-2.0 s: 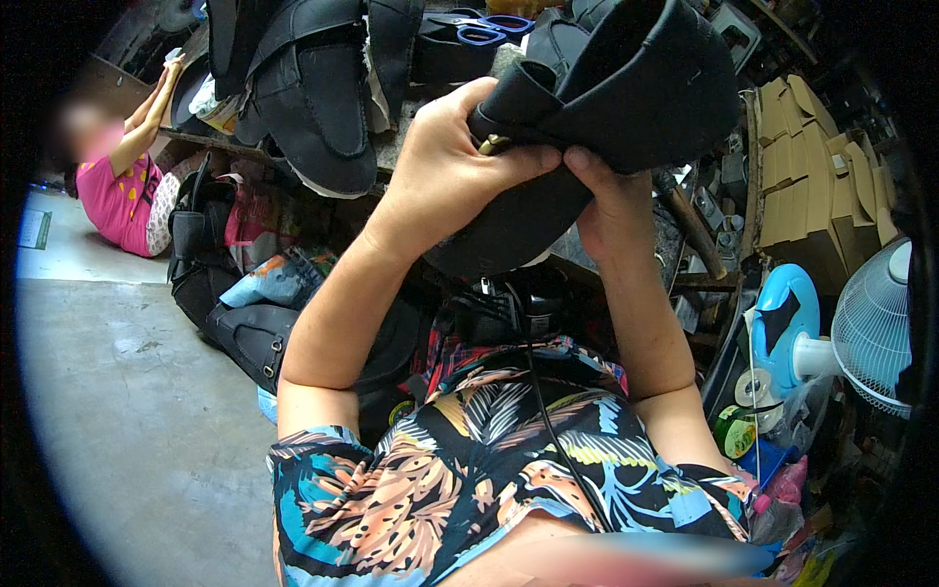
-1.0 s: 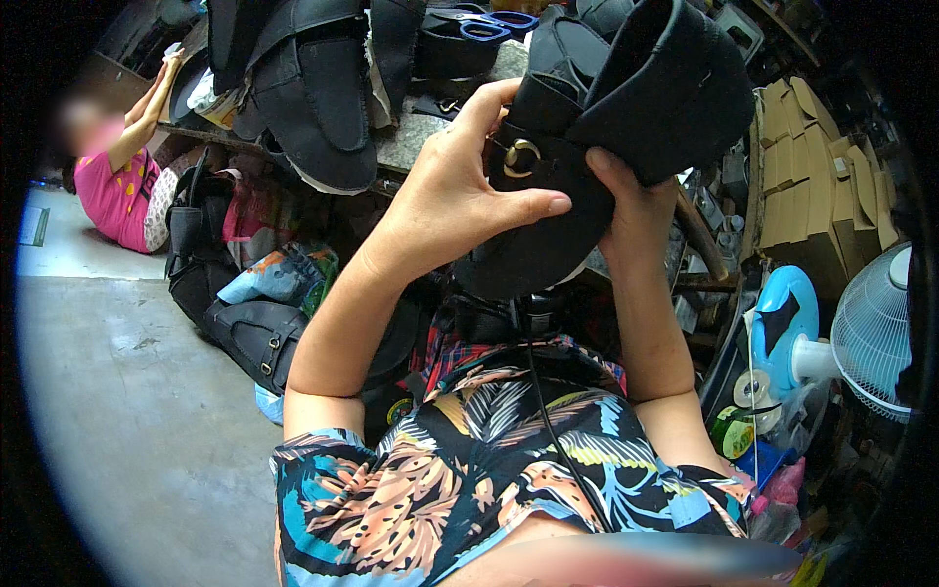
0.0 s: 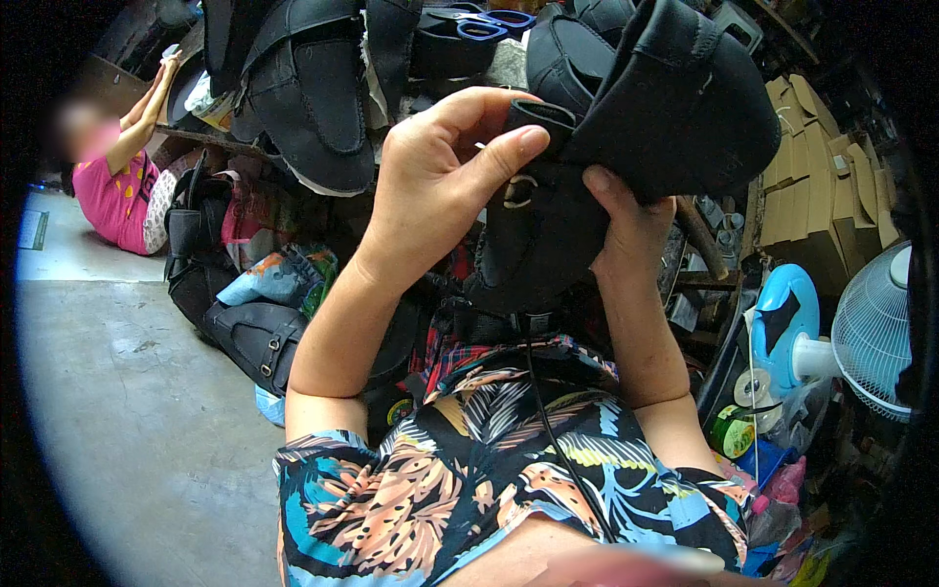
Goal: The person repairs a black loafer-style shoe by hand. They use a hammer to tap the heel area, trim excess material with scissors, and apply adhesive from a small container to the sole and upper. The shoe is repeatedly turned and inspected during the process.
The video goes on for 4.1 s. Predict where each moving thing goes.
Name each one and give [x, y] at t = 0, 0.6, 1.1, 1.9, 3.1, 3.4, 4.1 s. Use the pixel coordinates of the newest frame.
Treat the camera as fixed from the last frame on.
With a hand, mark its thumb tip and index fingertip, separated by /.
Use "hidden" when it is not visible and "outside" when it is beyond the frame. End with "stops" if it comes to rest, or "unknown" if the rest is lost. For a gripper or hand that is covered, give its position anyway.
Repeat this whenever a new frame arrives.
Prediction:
black loafer upper with brass buckle: [609, 147] [614, 151] [608, 156] [605, 160] [609, 197] [544, 214] [534, 209]
left hand: [542, 137]/[532, 109] [543, 114]/[538, 112] [560, 133]/[552, 126] [567, 191]/[549, 116] [530, 187]/[482, 83] [469, 194]/[469, 144] [480, 200]/[477, 166]
right hand: [579, 173]/[601, 136] [583, 170]/[611, 139] [577, 176]/[604, 142] [583, 171]/[610, 128] [690, 226]/[647, 158] [643, 223]/[605, 166] [615, 195]/[589, 170]

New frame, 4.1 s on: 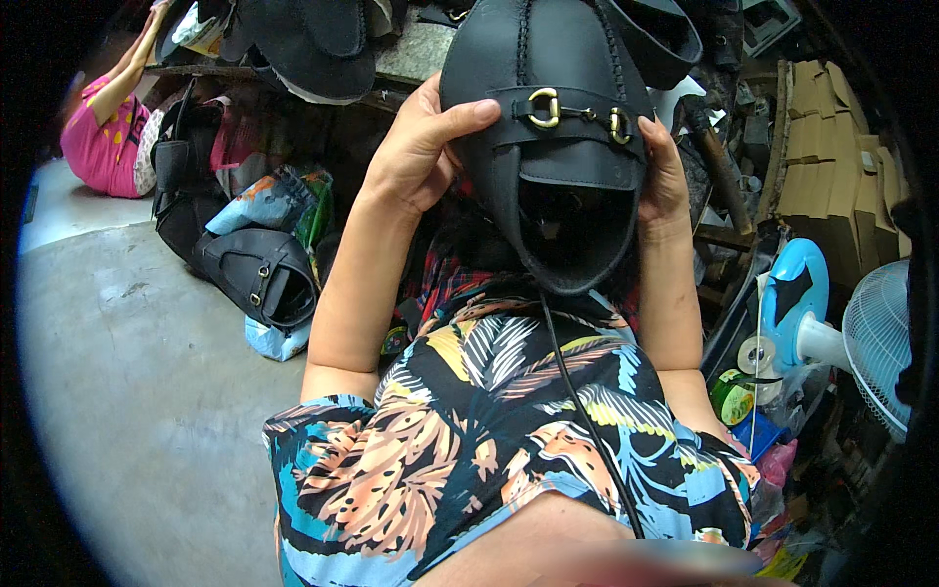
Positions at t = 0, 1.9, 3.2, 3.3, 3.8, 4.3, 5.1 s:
black loafer upper with brass buckle: [555, 125] [561, 128] [562, 98] [565, 95] [568, 98] [566, 109] [547, 105]
left hand: [495, 106]/[493, 73] [484, 96]/[508, 72] [484, 99]/[490, 44] [490, 111]/[494, 43] [495, 90]/[510, 44] [504, 119]/[499, 51] [456, 101]/[473, 50]
right hand: [646, 123]/[617, 94] [655, 119]/[623, 83] [650, 132]/[638, 69] [653, 126]/[637, 69] [653, 118]/[629, 75] [652, 119]/[630, 78] [676, 119]/[646, 78]

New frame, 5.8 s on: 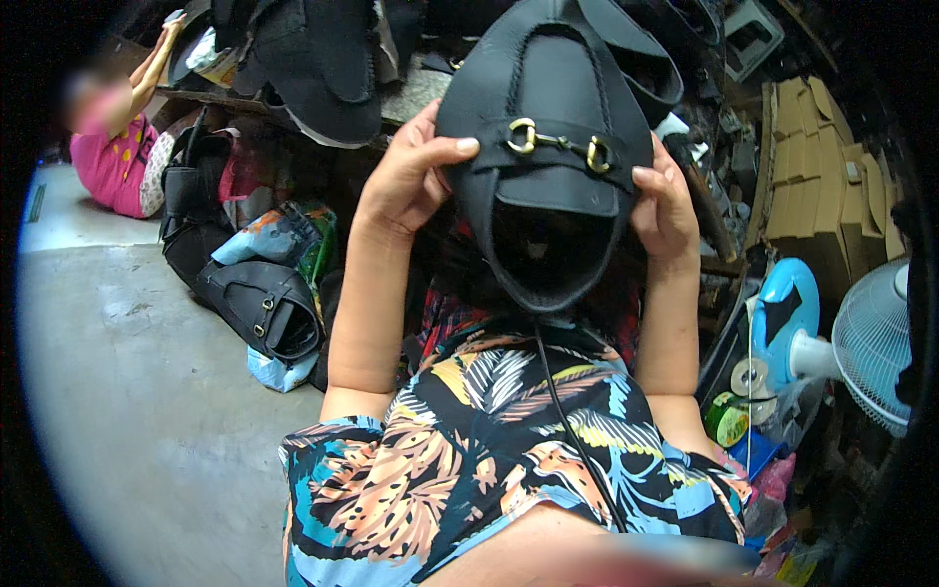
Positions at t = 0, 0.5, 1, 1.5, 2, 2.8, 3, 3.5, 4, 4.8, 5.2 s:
black loafer upper with brass buckle: [547, 147] [308, 137] [325, 139] [310, 156] [453, 109] [489, 126] [490, 125] [509, 139] [501, 132] [450, 118] [444, 116]
plain black loafer upper: [643, 73] [643, 73] [623, 43] outside [658, 8] stops
blue-handled scissors: hidden outside outside outside outside [626, 112] [640, 98] [640, 116] [644, 122] [630, 188] [613, 201]
left hand: [474, 147]/[477, 93] [246, 227]/[217, 164] [251, 244]/[220, 174] [251, 252]/[213, 186] [431, 130]/[392, 71] [462, 98]/[447, 51] [469, 96]/[458, 46] [484, 106]/[478, 56] [431, 112]/[448, 52] [315, 151]/[370, 106] [306, 147]/[364, 103]
right hand: [632, 173]/[619, 117] [591, 139]/[587, 123] [657, 107]/[662, 85] outside outside [675, 153]/[675, 95] [687, 154]/[693, 96] [697, 160]/[700, 114] [665, 180]/[684, 138] [617, 222]/[640, 188] [604, 247]/[639, 209]

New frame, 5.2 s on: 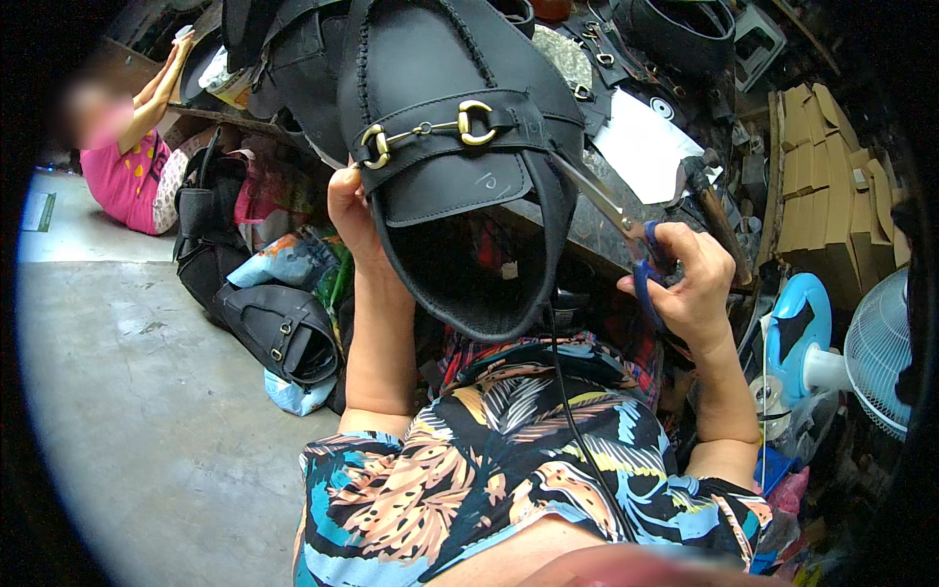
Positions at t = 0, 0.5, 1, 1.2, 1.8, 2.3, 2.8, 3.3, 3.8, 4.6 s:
black loafer upper with brass buckle: [462, 147] [463, 149] [502, 171] [512, 179] [583, 218] [580, 204] [579, 189] [583, 175] stops
blue-handled scissors: [631, 232] [649, 230] [680, 124] [667, 121] [686, 139] stops
left hand: [325, 177]/[382, 133] [333, 178]/[384, 137] [392, 184]/[422, 127] [404, 188]/[441, 126] [518, 212]/[526, 165] [505, 197]/[522, 153] [508, 180]/[524, 144] [514, 170]/[526, 133] [508, 171]/[519, 132] [515, 161]/[526, 128]
right hand: [622, 277]/[656, 238] [634, 251]/[659, 231] [688, 128]/[702, 124] [667, 132]/[675, 125] [665, 218]/[634, 188] [662, 216]/[636, 170] [655, 203]/[639, 149] [656, 200]/[639, 149] [653, 204]/[638, 153] [646, 175]/[631, 147]

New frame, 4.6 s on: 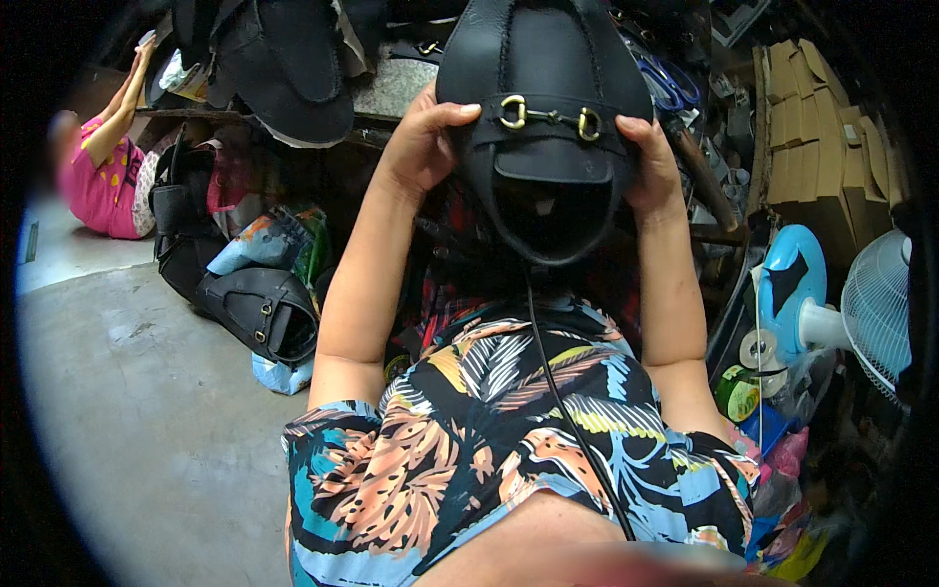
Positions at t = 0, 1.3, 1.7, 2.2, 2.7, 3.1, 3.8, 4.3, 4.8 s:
black loafer upper with brass buckle: [543, 117] [495, 85] [490, 131] [484, 131] [485, 135] [492, 137] [468, 172] [463, 130] [468, 125]
claw hammer with wooden handle: [695, 164] [702, 162] [703, 117] [546, 88] [592, 76] [614, 95] [510, 68] [617, 16] [585, 54]
left hand: [472, 113]/[483, 80] [449, 162]/[461, 146] [453, 190]/[463, 181] [454, 190]/[456, 184] [459, 189]/[449, 186] [459, 187]/[458, 184] [432, 236]/[444, 225] [434, 182]/[438, 175] [439, 167]/[443, 164]
right hand: [615, 118]/[598, 92] [693, 163]/[709, 140] [716, 149]/[712, 113] [576, 113]/[568, 69] [577, 113]/[573, 68] [590, 120]/[582, 73] [523, 57]/[509, 65] [639, 27]/outside [581, 88]/[572, 38]

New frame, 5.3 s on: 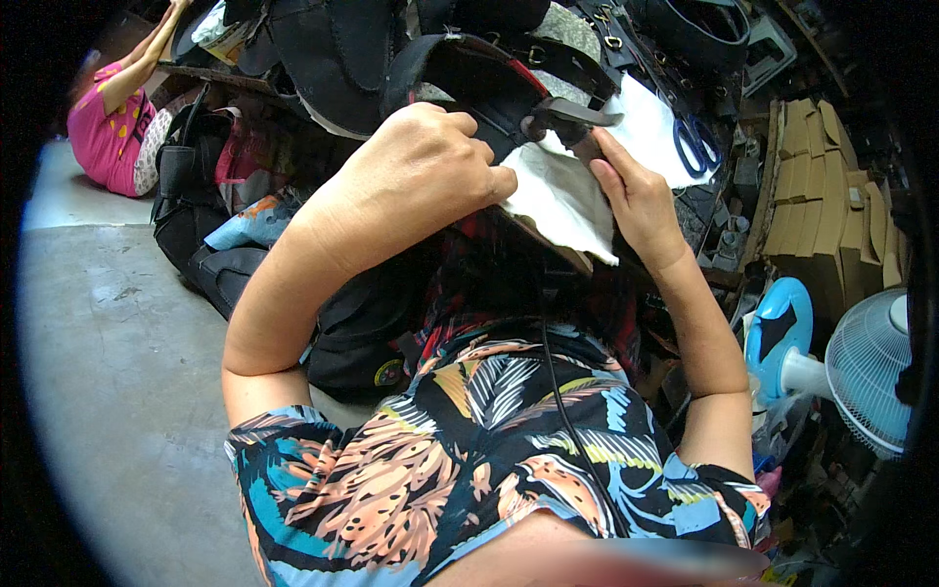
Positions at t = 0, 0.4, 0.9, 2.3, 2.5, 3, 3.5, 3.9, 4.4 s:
black loafer upper with brass buckle: [506, 139] [536, 111] [540, 95] [541, 106] [540, 105] [539, 100] [551, 90] stops
claw hammer with wooden handle: [587, 144] [667, 148] [598, 156] [592, 128] [676, 124] [628, 117] [586, 141] [591, 142] [606, 126]
stack of black shoe uppers: [330, 59] [330, 59] [330, 59] [330, 59] [330, 59] [330, 59] [347, 38] outside [384, 14]
left hand: [471, 186]/[481, 180] [500, 169]/[508, 161] [508, 157]/[516, 143] [478, 160]/[485, 148] [475, 156]/[485, 142] [477, 150]/[492, 130] [308, 35]/[268, 37] outside [469, 117]/[487, 89]
right hand: [606, 151]/[607, 111] [674, 172]/[686, 146] [608, 174]/[615, 140] [596, 143]/[592, 103] [648, 146]/[648, 113] [622, 144]/[627, 104] [593, 151]/[596, 123] [598, 154]/[602, 129] [618, 142]/[617, 110]

